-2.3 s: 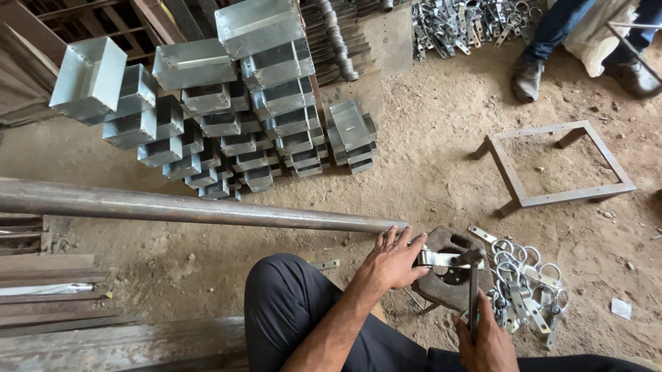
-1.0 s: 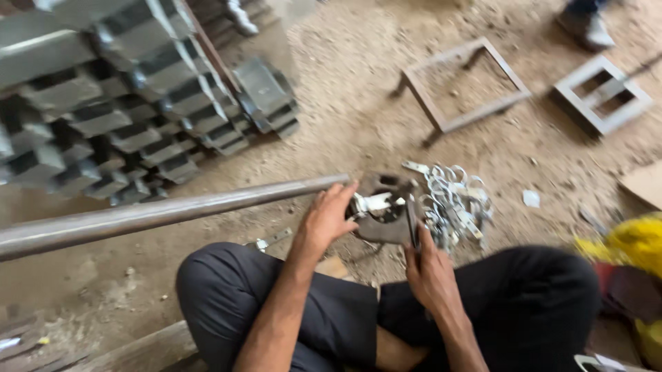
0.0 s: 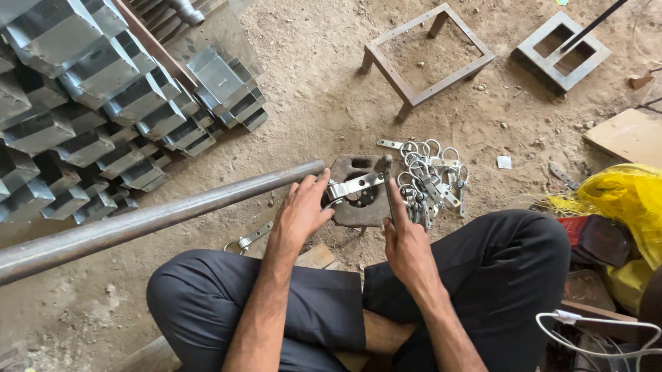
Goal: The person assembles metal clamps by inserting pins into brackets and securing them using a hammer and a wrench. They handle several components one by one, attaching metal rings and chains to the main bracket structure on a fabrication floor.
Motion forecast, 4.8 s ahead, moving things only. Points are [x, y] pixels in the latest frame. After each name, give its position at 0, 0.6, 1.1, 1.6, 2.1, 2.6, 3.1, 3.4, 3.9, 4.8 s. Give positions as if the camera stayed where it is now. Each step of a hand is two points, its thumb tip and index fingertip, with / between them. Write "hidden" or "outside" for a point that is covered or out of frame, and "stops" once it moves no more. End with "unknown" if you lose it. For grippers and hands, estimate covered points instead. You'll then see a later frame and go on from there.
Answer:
hammer: [390, 191] [412, 186] [400, 187] [394, 198] [390, 199] [376, 188] [389, 193] stops
left hand: [331, 215]/[325, 169] [327, 188]/[314, 184] [329, 211]/[316, 172] [305, 163]/[228, 117] [334, 186]/[291, 124] [300, 153]/[247, 105] [330, 209]/[331, 184] [331, 208]/[332, 185] [325, 170]/[286, 127] [211, 122]/[139, 132]
right hand: [389, 217]/[401, 177] [401, 213]/[420, 177] [393, 218]/[408, 174] [384, 234]/[398, 190] [386, 236]/[402, 191] [377, 233]/[392, 187] [383, 233]/[400, 187] stops

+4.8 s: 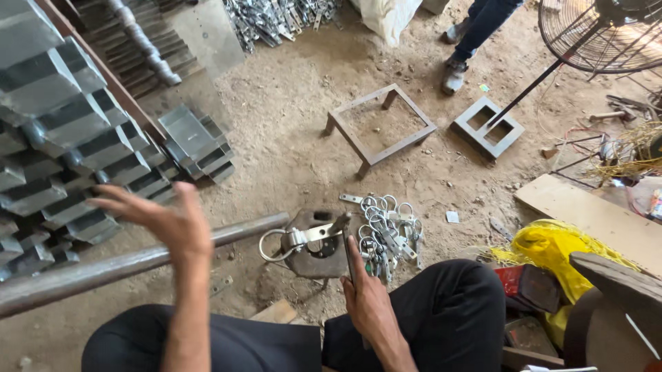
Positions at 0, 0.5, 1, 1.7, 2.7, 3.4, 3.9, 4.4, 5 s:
left hand: [178, 178]/[101, 186] [278, 229]/[262, 185] [295, 276]/[292, 229] [296, 273]/[290, 229] [296, 259]/[286, 215] [300, 271]/[299, 230] stops

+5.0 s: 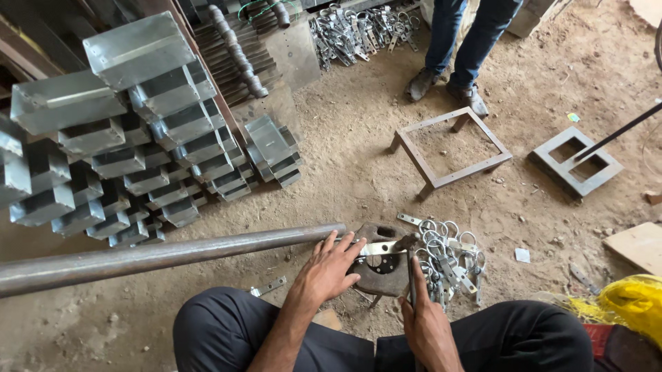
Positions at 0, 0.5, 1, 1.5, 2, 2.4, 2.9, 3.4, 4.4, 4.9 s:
metal latch bracket with ring: [370, 249] [363, 248] [363, 248] [363, 248] [363, 248] [370, 250] [371, 249] [370, 250] [367, 252] [361, 258]
left hand: [356, 281]/[360, 240] [180, 186]/[149, 188] [193, 179]/[172, 174] [347, 266]/[345, 225] [361, 241]/[329, 178] [355, 279]/[361, 237] [352, 280]/[357, 243] [351, 280]/[355, 241] [349, 277]/[357, 239] [348, 290]/[345, 249]
right hand: [401, 301]/[420, 255] [398, 300]/[419, 256] [399, 305]/[418, 260] [395, 302]/[419, 257] [395, 301]/[415, 258] [400, 300]/[423, 257] [401, 301]/[422, 259] [401, 302]/[423, 257] [400, 315]/[414, 272] [405, 308]/[413, 257]

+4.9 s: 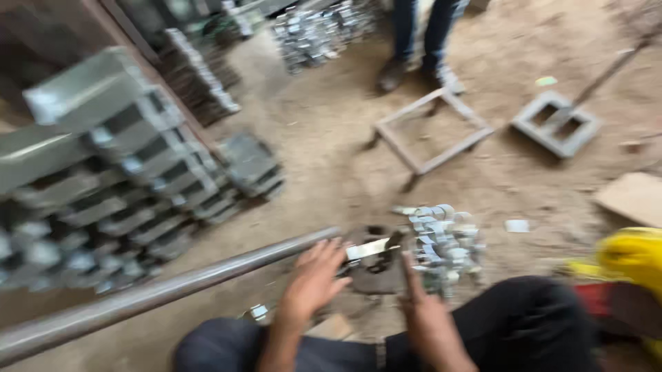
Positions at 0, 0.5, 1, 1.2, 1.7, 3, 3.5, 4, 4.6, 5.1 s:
hammer: [403, 266] [401, 261] [408, 267] [404, 267] [427, 257] [408, 262] [396, 265] [469, 278] [404, 272] [400, 270]
metal latch bracket with ring: [358, 251] [358, 237] [368, 238] [363, 238] [362, 237] [364, 242] [362, 239] [363, 243] stops
left hand: [344, 282]/[342, 241] [341, 268]/[343, 230] [348, 266]/[355, 226] [346, 268]/[351, 227] [333, 262]/[351, 226] [333, 265]/[352, 228] [344, 262]/[354, 216] [338, 271]/[351, 229] stops
right hand: [400, 301]/[410, 251] [390, 290]/[408, 247] [399, 293]/[419, 250] [390, 292]/[412, 250] [414, 273]/[446, 244] [402, 286]/[408, 264] [392, 287]/[402, 265] [454, 281]/[456, 272] [398, 290]/[404, 268] [394, 292]/[404, 264]

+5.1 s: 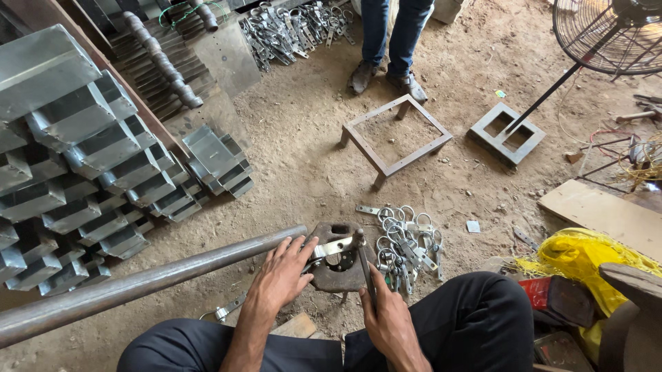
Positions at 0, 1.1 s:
left hand: [310, 278]/[313, 238] [241, 210]/[198, 187]

